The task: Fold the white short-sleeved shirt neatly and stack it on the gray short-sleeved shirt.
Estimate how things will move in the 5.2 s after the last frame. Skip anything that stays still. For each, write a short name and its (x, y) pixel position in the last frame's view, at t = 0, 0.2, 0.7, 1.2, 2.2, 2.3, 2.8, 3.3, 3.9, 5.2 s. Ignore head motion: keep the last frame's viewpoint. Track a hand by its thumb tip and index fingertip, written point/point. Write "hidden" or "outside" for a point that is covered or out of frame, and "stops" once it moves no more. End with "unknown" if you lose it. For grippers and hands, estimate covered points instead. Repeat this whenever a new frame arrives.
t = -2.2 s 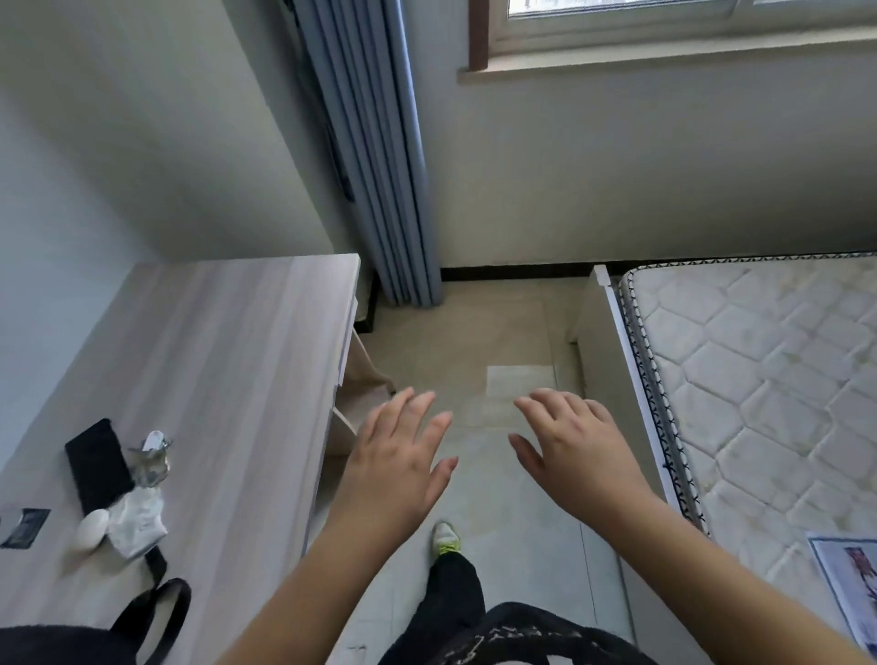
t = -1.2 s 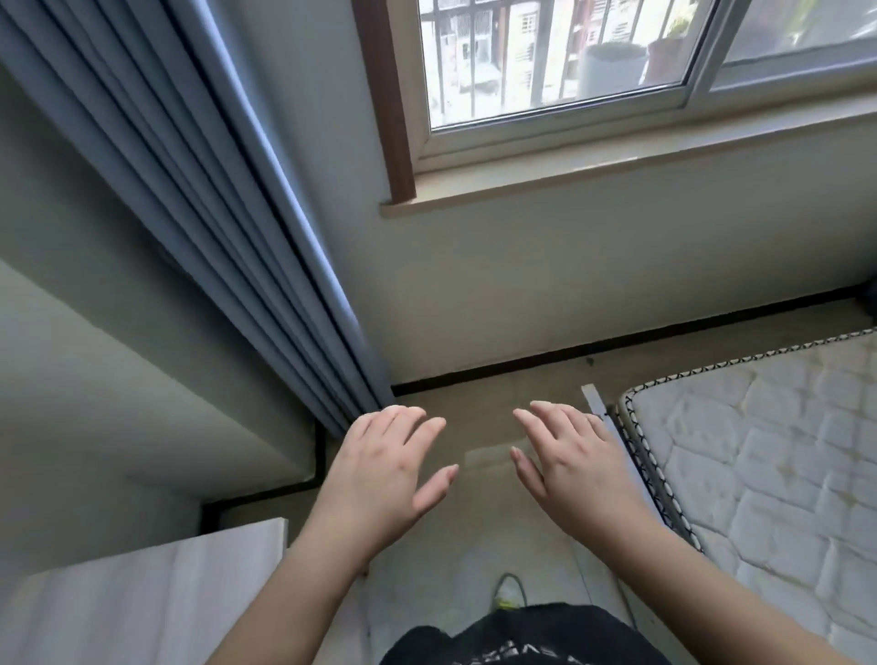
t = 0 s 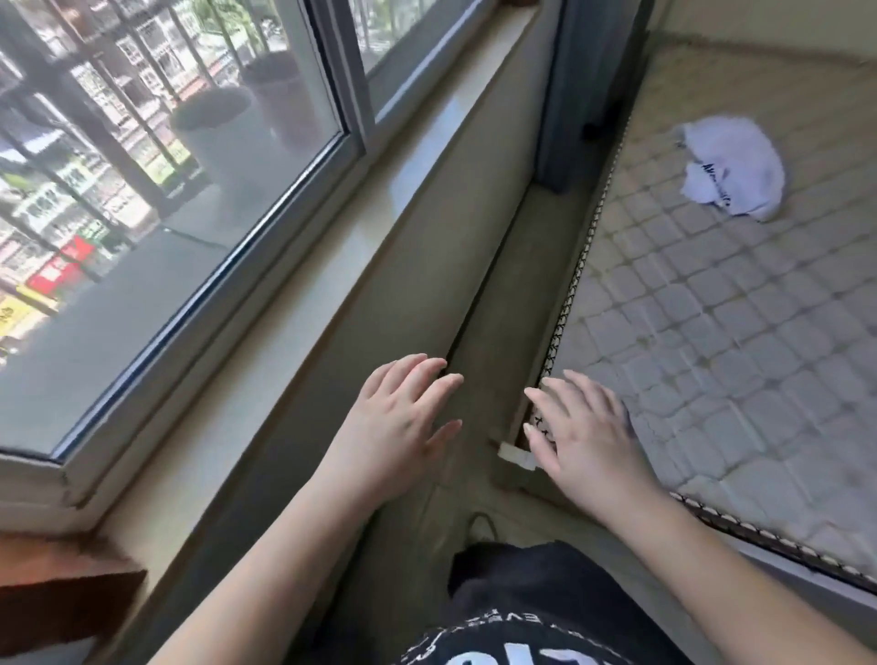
left hand: (455, 422)/(450, 380) (440, 361)/(438, 329) (455, 239)/(462, 215) (477, 174)/(485, 153) (662, 31)/(672, 23) (675, 27)/(690, 14) (721, 20)/(746, 10) (747, 28)/(763, 32) (770, 39)/(790, 44) (733, 150)/(747, 149)
right hand: (534, 428)/(537, 398) (515, 364)/(521, 348) (516, 253)/(531, 239) (530, 179)/(545, 170) (697, 58)/(717, 55) (701, 59)/(723, 58) (725, 59)/(753, 54) (762, 52)/(780, 61) (774, 61)/(794, 67) (746, 197)/(767, 206)

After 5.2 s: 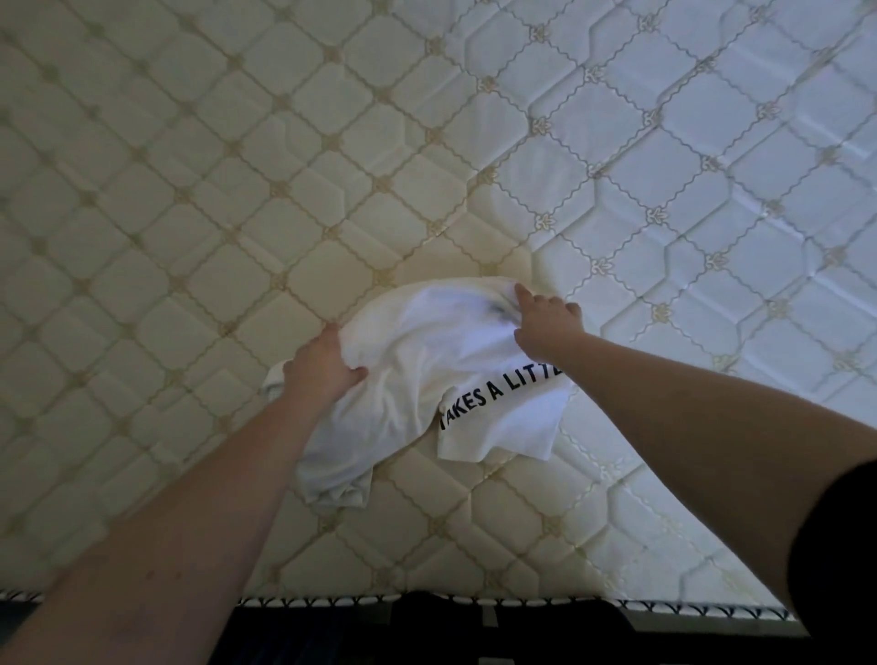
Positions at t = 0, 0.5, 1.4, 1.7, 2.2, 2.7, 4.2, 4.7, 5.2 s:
white T-shirt with black lettering: (425, 367) (542, 284) (510, 375) (508, 376) (547, 412) (771, 578) hidden hidden hidden
left hand: (369, 368)/(335, 332) (454, 316)/(448, 269) (445, 396)/(408, 402) (440, 383)/(439, 388) (450, 355)/(487, 343) (484, 456)/(479, 418) (703, 532)/(591, 482) unknown
right hand: (524, 328)/(522, 285) (656, 337)/(646, 314) (537, 412)/(555, 405) (577, 402)/(561, 385) (565, 410)/(569, 418) outside unknown

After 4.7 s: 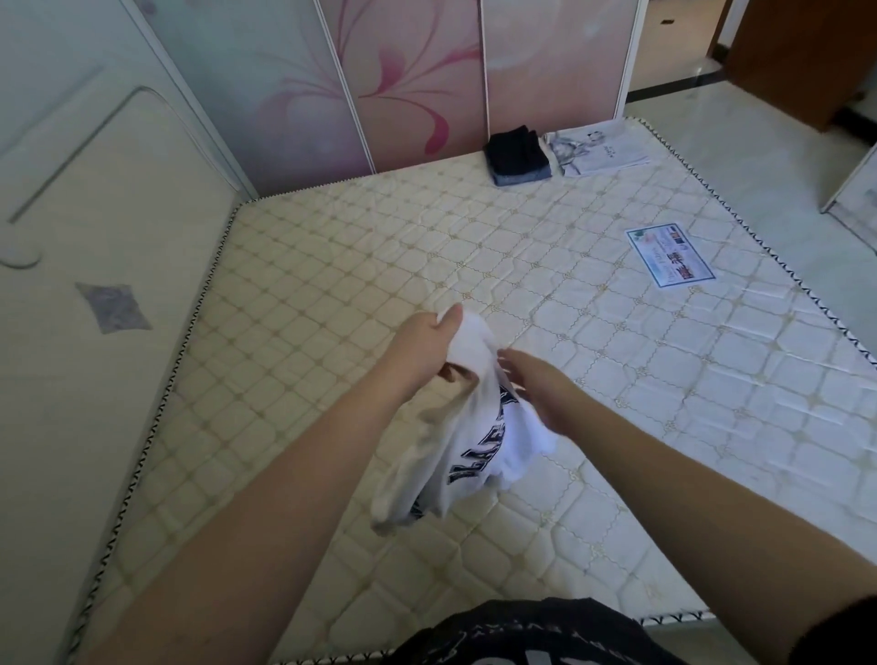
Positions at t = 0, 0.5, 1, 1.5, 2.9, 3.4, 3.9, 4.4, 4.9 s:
white T-shirt with black lettering: (466, 422) (480, 360) (394, 360) (355, 371) (349, 374) (403, 361) (429, 390) (438, 442) (455, 467)
left hand: (457, 303)/(457, 347) (432, 209)/(449, 250) (356, 360)/(366, 357) (353, 392)/(356, 398) (407, 410)/(387, 387) (359, 428)/(369, 431) (374, 441)/(357, 429) (327, 472)/(336, 467) (370, 480)/(373, 470)
right hand: (500, 352)/(489, 359) (481, 412)/(493, 411) (425, 257)/(411, 263) (337, 243)/(315, 263) (352, 301)/(328, 297) (438, 251)/(415, 247) (486, 306)/(481, 299) (530, 366)/(544, 372) (556, 448)/(563, 440)

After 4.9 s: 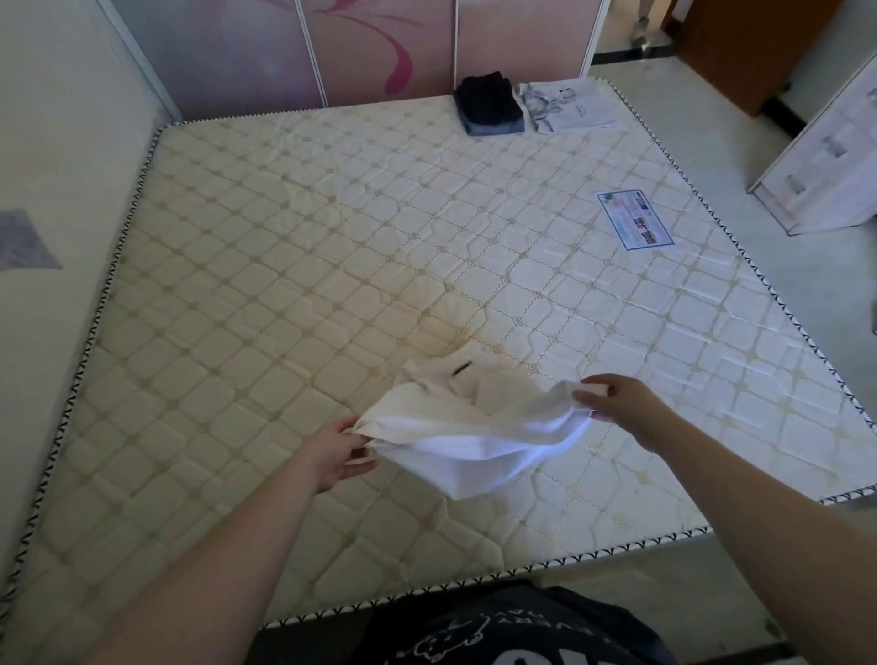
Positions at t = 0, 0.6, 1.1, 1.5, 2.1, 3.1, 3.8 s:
white T-shirt with black lettering: (469, 418) (500, 424) (504, 440) (496, 451) (479, 399) (457, 212) (447, 327)
left hand: (376, 434)/(375, 424) (382, 458)/(371, 446) (375, 496)/(366, 481) (315, 539)/(329, 539) (340, 380)/(358, 377) (291, 250)/(292, 247) (352, 443)/(350, 446)
right hand: (575, 397)/(579, 389) (652, 440)/(645, 448) (667, 465)/(667, 482) (688, 502)/(678, 481) (594, 346)/(589, 340) (622, 214)/(610, 202) (565, 401)/(574, 393)

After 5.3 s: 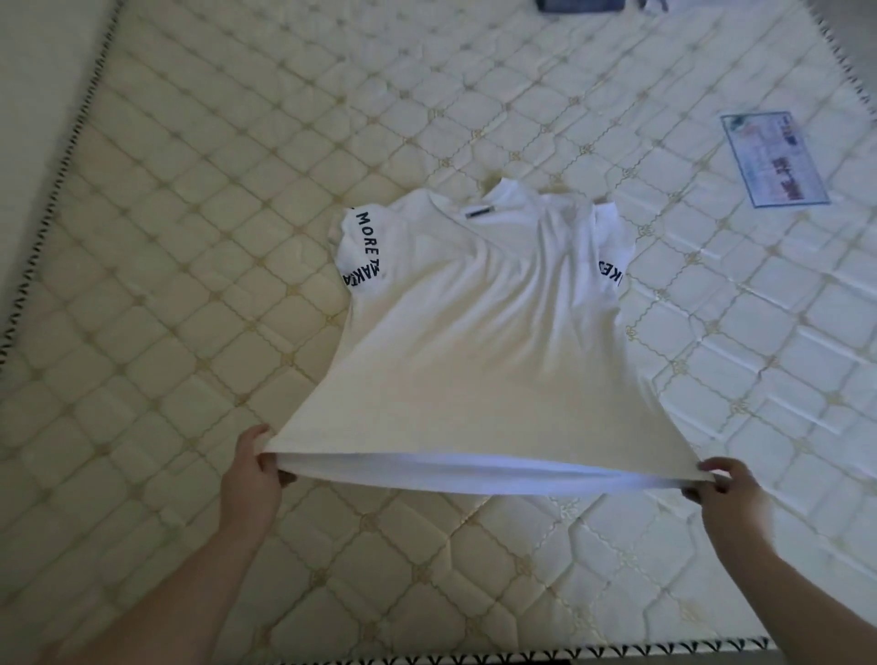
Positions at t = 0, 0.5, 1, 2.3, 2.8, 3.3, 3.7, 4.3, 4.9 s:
white T-shirt with black lettering: (486, 343) (488, 259) outside (475, 364) (483, 397) (487, 401) (487, 401) (477, 388) (471, 365)
left hand: (266, 452)/(272, 434) (309, 159)/(321, 153) outside (304, 540)/(308, 541) (310, 601)/(304, 599) (321, 522)/(320, 520) (302, 400)/(308, 394) (319, 302)/(312, 306) (285, 331)/(291, 337)
right hand: (705, 489)/(700, 469) (721, 161)/(713, 134) outside (661, 538)/(660, 541) (676, 591)/(684, 590) (589, 492)/(590, 482) (442, 383)/(441, 370) (379, 286)/(381, 263) (378, 290)/(385, 268)

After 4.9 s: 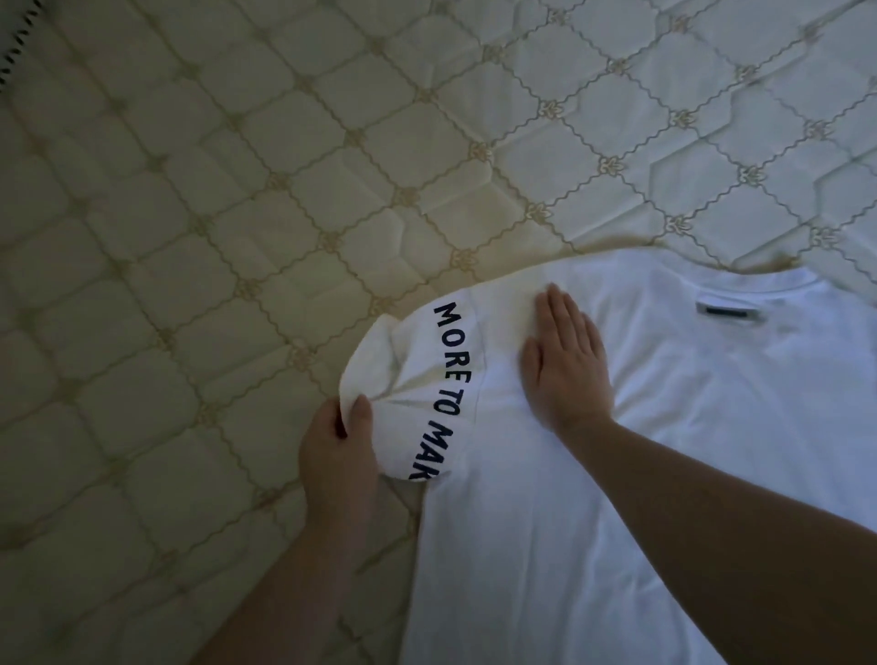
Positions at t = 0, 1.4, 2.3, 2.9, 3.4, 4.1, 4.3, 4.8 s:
white T-shirt with black lettering: (713, 548) (709, 567) (560, 515) (576, 534) (582, 552) (597, 546) (587, 543) (569, 536)
left hand: (361, 398)/(370, 411) (467, 486)/(458, 423) outside outside/(867, 352) (870, 427)/(861, 356) outside outside/(861, 350) outside
right hand: (533, 339)/(547, 296) (531, 339)/(544, 297) outside outside outside outside outside outside

